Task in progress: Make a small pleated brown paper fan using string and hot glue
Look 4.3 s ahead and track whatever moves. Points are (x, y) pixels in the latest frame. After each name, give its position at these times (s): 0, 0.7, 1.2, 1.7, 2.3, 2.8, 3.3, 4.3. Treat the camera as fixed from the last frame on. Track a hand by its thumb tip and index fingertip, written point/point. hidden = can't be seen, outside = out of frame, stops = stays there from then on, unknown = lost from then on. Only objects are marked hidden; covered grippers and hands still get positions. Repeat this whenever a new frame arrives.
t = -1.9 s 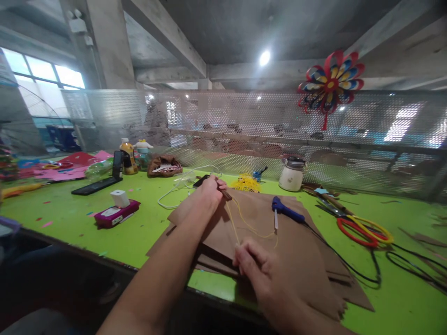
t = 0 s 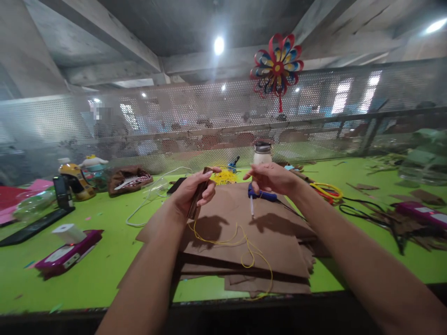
pleated brown paper strip: (198, 193) (219, 210) (218, 202) (220, 211) (233, 214) (232, 207) (218, 190) (198, 187)
yellow string: (244, 247) (248, 241) (242, 238) (244, 239) (249, 245) (231, 247) (225, 230) (224, 249)
left hand: (211, 175)/(223, 172) (238, 197)/(247, 196) (233, 186)/(241, 185) (242, 193)/(244, 197) (253, 199)/(245, 205) (251, 194)/(249, 202) (223, 168)/(224, 175) (182, 170)/(185, 176)
right hand: (250, 168)/(244, 180) (248, 163)/(246, 167) (255, 162)/(258, 174) (236, 170)/(229, 182) (259, 148)/(263, 167) (277, 145)/(278, 160) (264, 159)/(260, 171) (210, 198)/(203, 202)

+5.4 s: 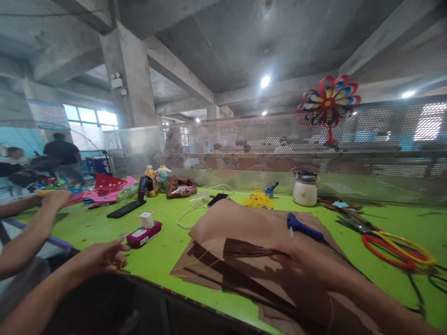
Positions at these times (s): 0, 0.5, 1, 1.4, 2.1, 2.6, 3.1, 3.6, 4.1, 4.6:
pleated brown paper strip: (253, 249) (261, 246) (274, 242) (264, 243) (264, 249) (266, 250) (264, 252) (265, 253) (265, 250) (266, 250)
yellow string: (199, 259) (253, 279) (320, 304) (322, 293) (288, 253) (279, 256) (291, 272) (295, 274) (303, 276) (295, 271)
left hand: (131, 239)/(127, 245) (255, 228)/(262, 227) (276, 245)/(279, 246) (270, 245)/(269, 249) (270, 252)/(270, 252) (273, 252)/(269, 254) (272, 255)/(267, 256) (270, 258)/(268, 257) (270, 253)/(269, 254) (272, 253)/(270, 254)

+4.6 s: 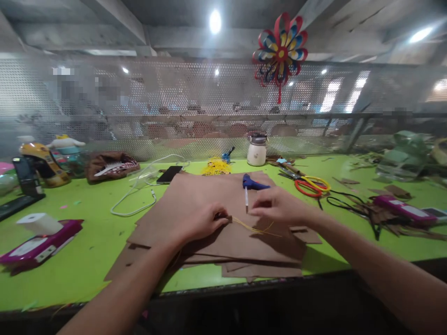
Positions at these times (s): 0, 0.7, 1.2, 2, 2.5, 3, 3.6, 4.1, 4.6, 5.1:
yellow string: (250, 228) (258, 208) (283, 204) (281, 206) (251, 213) (260, 212) stops
right hand: (250, 213)/(256, 217) (281, 202)/(281, 206) (230, 218)/(232, 218) (233, 218)/(235, 223) (258, 165)/(260, 173) (287, 284)/(282, 290) (264, 270)/(251, 265) (253, 267)/(254, 272) (248, 259)/(251, 270) (247, 259)/(252, 271)

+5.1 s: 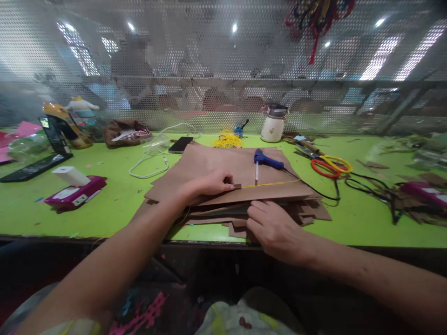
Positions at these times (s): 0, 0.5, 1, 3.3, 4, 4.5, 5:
pleated brown paper strip: (233, 186) (234, 184) (232, 185) hidden (221, 186) (210, 196) (207, 198)
yellow string: (264, 184) (264, 184) (264, 185) (282, 177) (240, 177) (237, 183) (239, 186)
small brown paper sheet: hidden hidden hidden (238, 180) (251, 186) (246, 191) (240, 190)
left hand: (234, 189)/(231, 189) (235, 188)/(231, 188) (234, 187)/(230, 188) (208, 172)/(207, 175) (223, 186)/(222, 188) (215, 196)/(212, 199) (211, 201)/(209, 205)
right hand: (250, 223)/(254, 234) (251, 226)/(256, 236) (244, 228)/(253, 233) (224, 219)/(226, 221) (230, 209)/(229, 213) (239, 208)/(238, 212) (235, 196)/(237, 201)

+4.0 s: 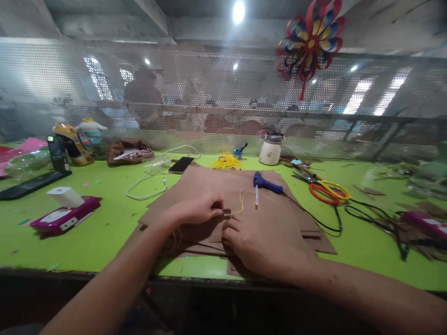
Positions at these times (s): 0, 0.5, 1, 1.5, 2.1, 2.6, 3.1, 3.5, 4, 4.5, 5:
pleated brown paper strip: (222, 211) (210, 222) (207, 224) (209, 227) (217, 225) (221, 216) (219, 222) stops
yellow string: (241, 203) (239, 209) (240, 212) (242, 215) (243, 218) (245, 215) (246, 217) (246, 220) (245, 226) (247, 219) (247, 215)
blue hot glue gun: (265, 183) (265, 183) (265, 183) (265, 183) (263, 182) (271, 173) (279, 162) (261, 194) (254, 206) (269, 191) (288, 164)
small brown paper sheet: (253, 214) (247, 217) (243, 217) (243, 218) (248, 230) stops
left hand: (224, 212)/(222, 214) (216, 223)/(212, 225) (211, 228)/(209, 232) (213, 232)/(212, 234) (217, 225)/(217, 229) (220, 218)/(220, 221) (220, 222)/(222, 222) (220, 223)/(222, 224) (220, 224)/(221, 223) stops
right hand: (231, 239)/(230, 244) (240, 238)/(240, 242) (236, 224)/(238, 229) (237, 221)/(239, 228) (261, 179)/(259, 181) unknown

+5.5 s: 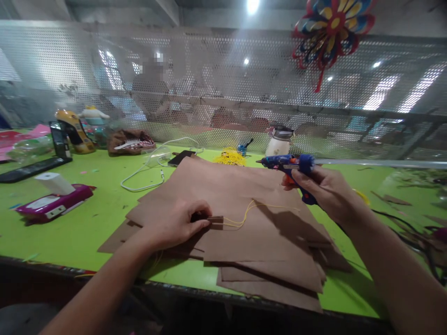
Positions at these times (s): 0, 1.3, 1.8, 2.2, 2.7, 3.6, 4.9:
pleated brown paper strip: (212, 221) (212, 213) (210, 207) (214, 210) (218, 218) (215, 227) (215, 225)
blue hot glue gun: (291, 166) (275, 184) (275, 184) (275, 184) (275, 184) (275, 184) (278, 173)
small brown paper sheet: (244, 231) (244, 231) (250, 238) (238, 241) (244, 229) (244, 228) (241, 237)
left hand: (212, 221)/(211, 222) (213, 216)/(211, 218) (209, 212)/(211, 212) (211, 214)/(214, 212) (215, 221)/(218, 220) (213, 228)/(216, 227) (213, 226)/(215, 224)

